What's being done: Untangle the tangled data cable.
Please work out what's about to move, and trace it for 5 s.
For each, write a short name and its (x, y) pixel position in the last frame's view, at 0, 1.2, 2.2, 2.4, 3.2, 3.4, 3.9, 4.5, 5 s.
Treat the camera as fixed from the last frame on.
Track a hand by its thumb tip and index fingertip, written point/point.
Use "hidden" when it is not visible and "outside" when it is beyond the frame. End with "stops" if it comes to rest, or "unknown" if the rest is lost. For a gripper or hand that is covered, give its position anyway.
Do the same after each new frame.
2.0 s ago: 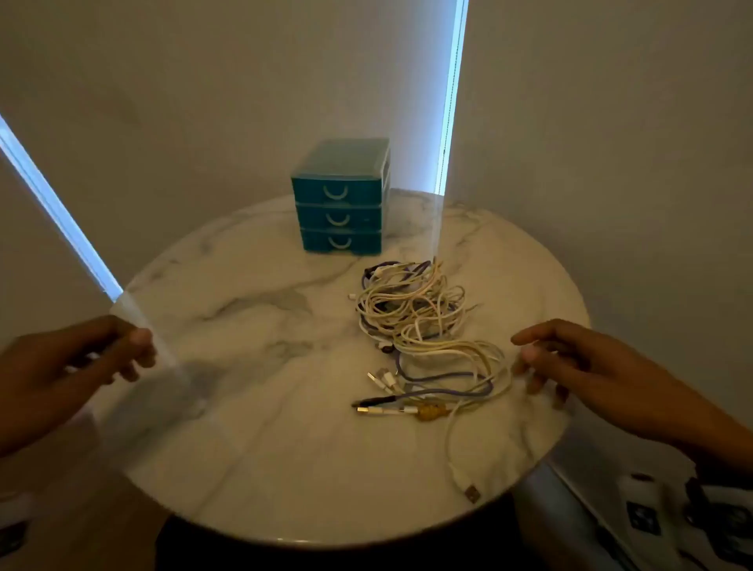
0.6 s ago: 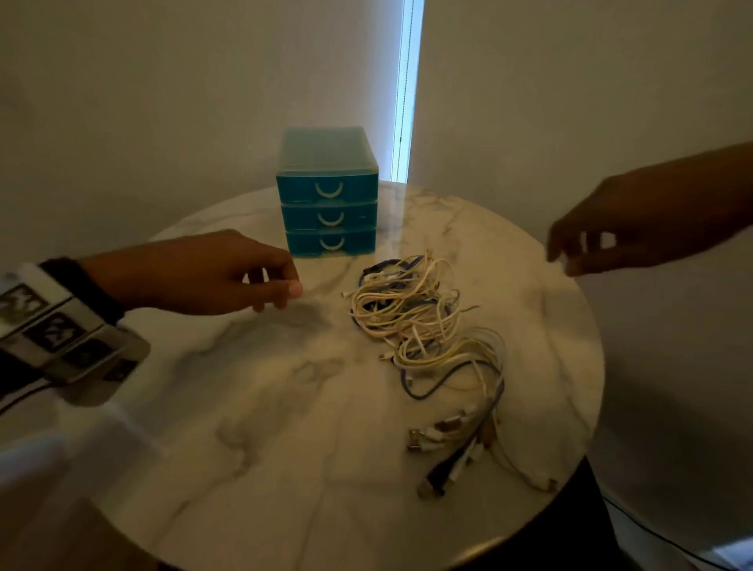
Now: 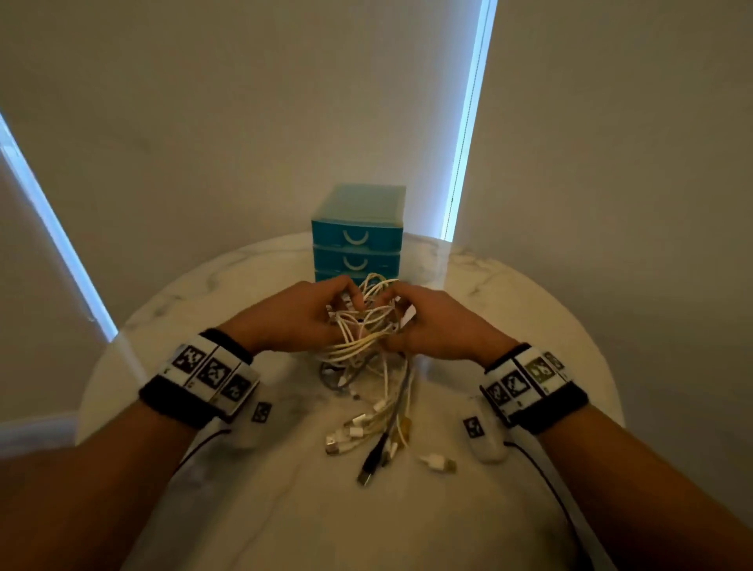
tangled bundle of data cables: (367, 341) (361, 322) (364, 332) (364, 330) (366, 338) (367, 347) (360, 340) (363, 346) (364, 320)
white cable with yellow protector: hidden hidden (412, 220) (388, 278) (389, 236) (391, 216) (401, 228) (418, 206) (405, 199)
left hand: (364, 337)/(362, 309) (333, 295)/(339, 284) (350, 271)/(348, 270) (338, 255)/(336, 255) (365, 276)/(369, 272) (374, 284)/(381, 278) (362, 293)/(365, 277) (380, 274)/(391, 284) (411, 153)/(421, 159)
right hand: (375, 346)/(375, 307) (362, 252)/(362, 250) (436, 217)/(430, 223) (398, 240)/(396, 248) (415, 229)/(404, 246) (427, 216)/(404, 220) (443, 223)/(431, 211) (454, 230)/(453, 201) (393, 262)/(391, 247)

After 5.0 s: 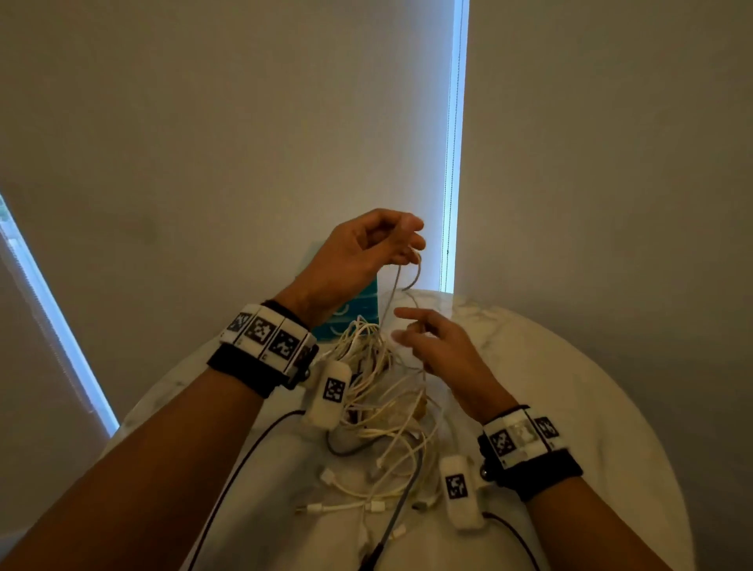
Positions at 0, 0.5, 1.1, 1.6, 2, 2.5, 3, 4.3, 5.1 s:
tangled bundle of data cables: (374, 389) (380, 402) (370, 402) (355, 402) (363, 404) (366, 391) (364, 389) (357, 405) (364, 404)
white cable with yellow protector: (406, 271) (441, 273) (438, 276) (380, 288) (412, 292) (422, 284) (421, 288) (381, 293) (413, 277)
left hand: (406, 225)/(416, 228) (404, 315)/(399, 299) (367, 342)/(366, 341) (337, 319)/(338, 321) (368, 340)/(365, 323) (326, 341)/(334, 334) (336, 332)/(333, 316) (327, 303)/(326, 305) (366, 338)/(359, 310)
right hand: (399, 328)/(395, 312) (425, 303)/(409, 306) (418, 287)/(400, 280) (372, 366)/(370, 350) (379, 335)/(377, 332) (398, 310)/(394, 311) (403, 301)/(392, 304) (366, 351)/(379, 341) (416, 293)/(408, 299)

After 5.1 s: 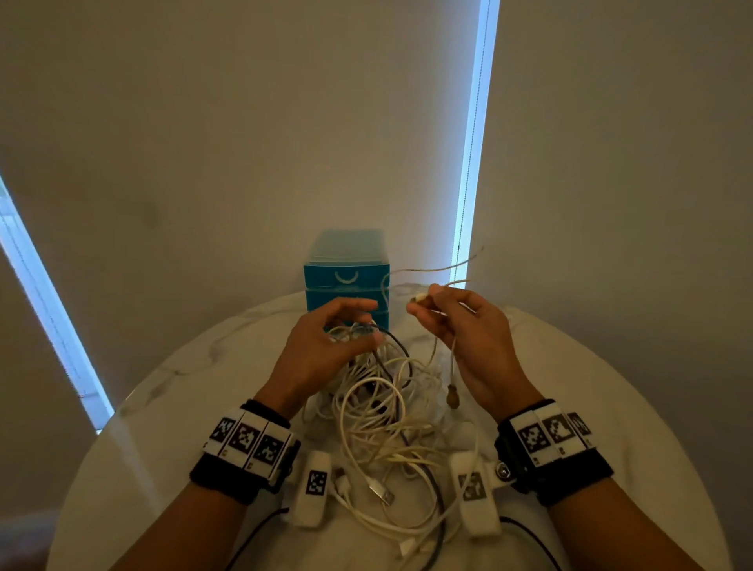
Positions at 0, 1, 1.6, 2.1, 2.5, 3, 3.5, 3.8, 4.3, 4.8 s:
tangled bundle of data cables: (379, 406) (357, 399) (357, 399) (357, 399) (357, 399) (357, 399) (357, 399) (357, 399) (368, 409) (387, 385)
white cable with yellow protector: (435, 271) (290, 209) (398, 267) (355, 242) (310, 222) (292, 256) (304, 280) (262, 316) (295, 321) (339, 322)
left hand: (381, 334)/(374, 303) (135, 147)/(182, 164) (200, 238)/(197, 231) (340, 270)/(346, 292) (266, 249)/(277, 282) (242, 278)/(229, 311) (164, 262)/(134, 256) (305, 238)/(330, 271) (320, 247)/(339, 286) (382, 292)/(393, 310)
right hand: (438, 288)/(428, 294) (443, 237)/(432, 246) (401, 215)/(398, 207) (393, 201)/(414, 181) (422, 214)/(409, 215) (424, 213)/(403, 230) (327, 272)/(325, 265) (305, 287)/(320, 279) (373, 379)/(387, 378) (436, 299)/(425, 303)

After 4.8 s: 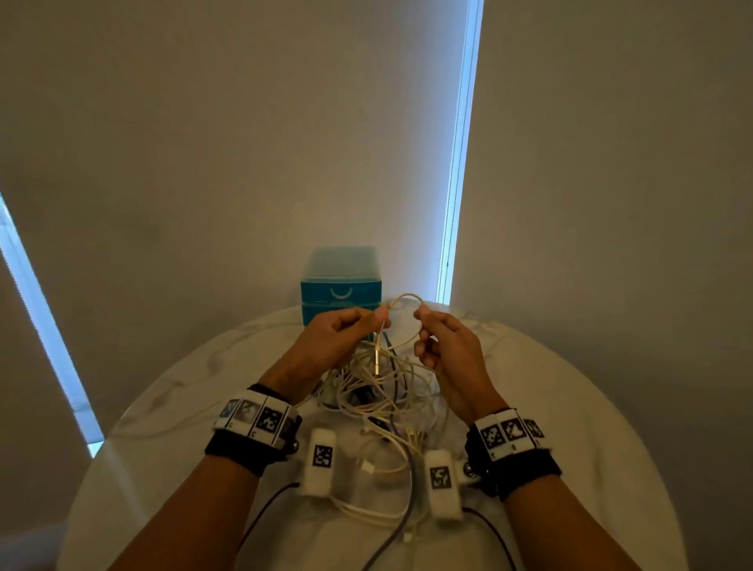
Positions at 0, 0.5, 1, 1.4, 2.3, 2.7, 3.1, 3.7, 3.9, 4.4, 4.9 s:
tangled bundle of data cables: (379, 394) (375, 393) (381, 398) (385, 399) (379, 421) (373, 413) (359, 398) (370, 408) (369, 408) (378, 418) (361, 398)
white cable with yellow protector: (335, 336) (327, 308) (342, 315) (337, 321) (345, 344) (319, 330) (292, 323) (332, 336) (324, 337) (343, 328) (291, 292)
left hand: (375, 308)/(385, 324) (350, 303)/(362, 314) (371, 303)/(382, 293) (372, 303)/(380, 304) (385, 358)/(384, 347) (370, 322)/(369, 325) (339, 299)/(346, 303) (380, 353)/(377, 326) (358, 352)/(358, 337) (393, 346)/(392, 326) (329, 298)/(331, 294)
right hand: (424, 314)/(414, 318) (395, 336)/(393, 351) (459, 300)/(451, 301) (433, 314)/(418, 315) (454, 297)/(445, 299) (378, 357)/(384, 350) (382, 376)/(391, 366) (390, 335)/(386, 328) (411, 311)/(401, 310) (441, 293)/(428, 292) (370, 351)/(370, 344)

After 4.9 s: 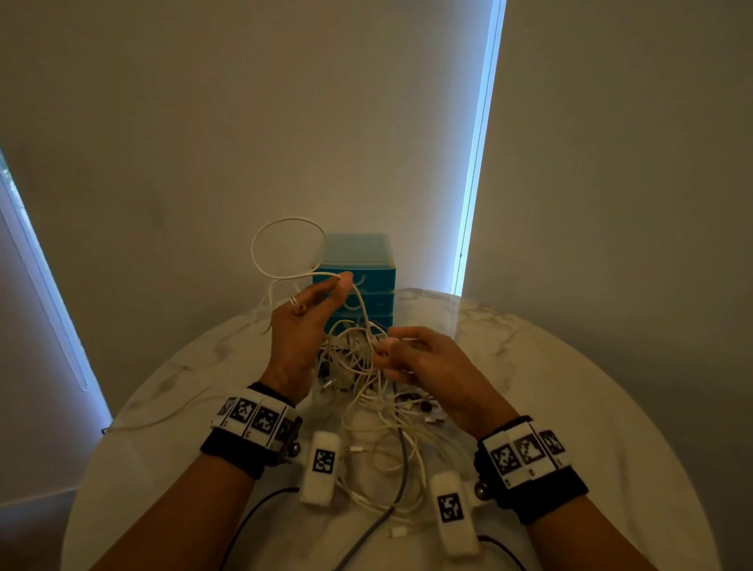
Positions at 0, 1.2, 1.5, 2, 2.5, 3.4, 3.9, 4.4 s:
tangled bundle of data cables: (376, 389) (396, 401) (393, 394) (352, 392) stops
white cable with yellow protector: (306, 277) (352, 307) (376, 294) (389, 281) (392, 270) (279, 236) (320, 295) (362, 309)
left hand: (346, 283)/(347, 280) (407, 367)/(396, 334) (366, 332)/(357, 313) (339, 301)/(359, 287) (323, 267)/(348, 293) (233, 216)/(237, 218) (330, 272)/(333, 286) (361, 283)/(375, 285)
right hand: (386, 340)/(385, 333) (442, 287)/(418, 307) (498, 274)/(476, 291) (495, 295)/(501, 305) (489, 293)/(471, 293) (330, 244)/(339, 217) (327, 321)/(323, 324) (351, 336)/(340, 341)

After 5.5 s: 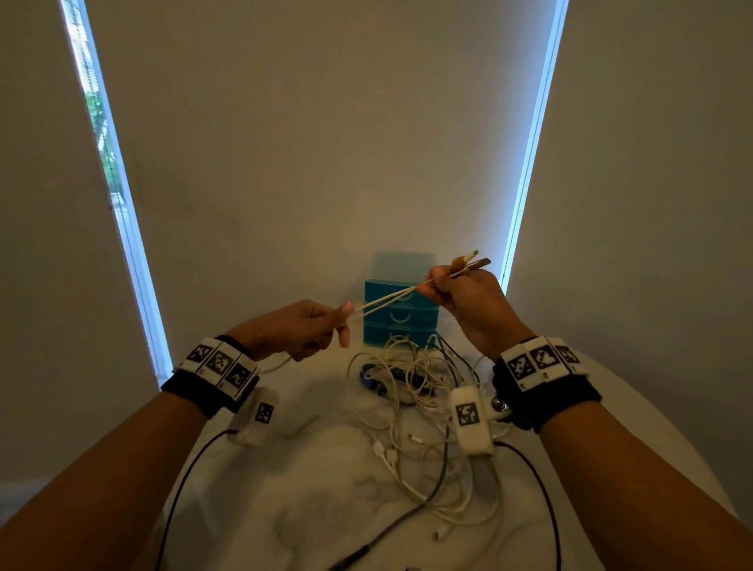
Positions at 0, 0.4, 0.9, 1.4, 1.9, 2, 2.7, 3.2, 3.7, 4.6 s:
tangled bundle of data cables: (409, 394) (409, 394) (409, 394) (414, 392) (450, 366) (450, 366) (461, 387) (437, 385) (459, 383) (439, 378)
white cable with yellow protector: (382, 303) (368, 256) (369, 333) (379, 297) (408, 289) (416, 288) (415, 316) (404, 310) (393, 309) (367, 312)
left hand: (352, 303)/(346, 345) (280, 229)/(272, 245) (364, 295)/(376, 296) (373, 287)/(369, 306) (433, 281)/(413, 302) (449, 282)/(432, 302) (440, 322)/(443, 335) (422, 312)/(420, 337) (433, 310)/(426, 317) (394, 297)/(413, 303)
right hand: (436, 274)/(430, 278) (414, 276)/(412, 275) (396, 325)/(403, 320) (383, 352)/(400, 348) (498, 267)/(479, 276) (499, 280)/(483, 282) (489, 318)/(483, 310) (419, 368)/(451, 327) (495, 336)/(502, 329) (448, 363)/(445, 377)

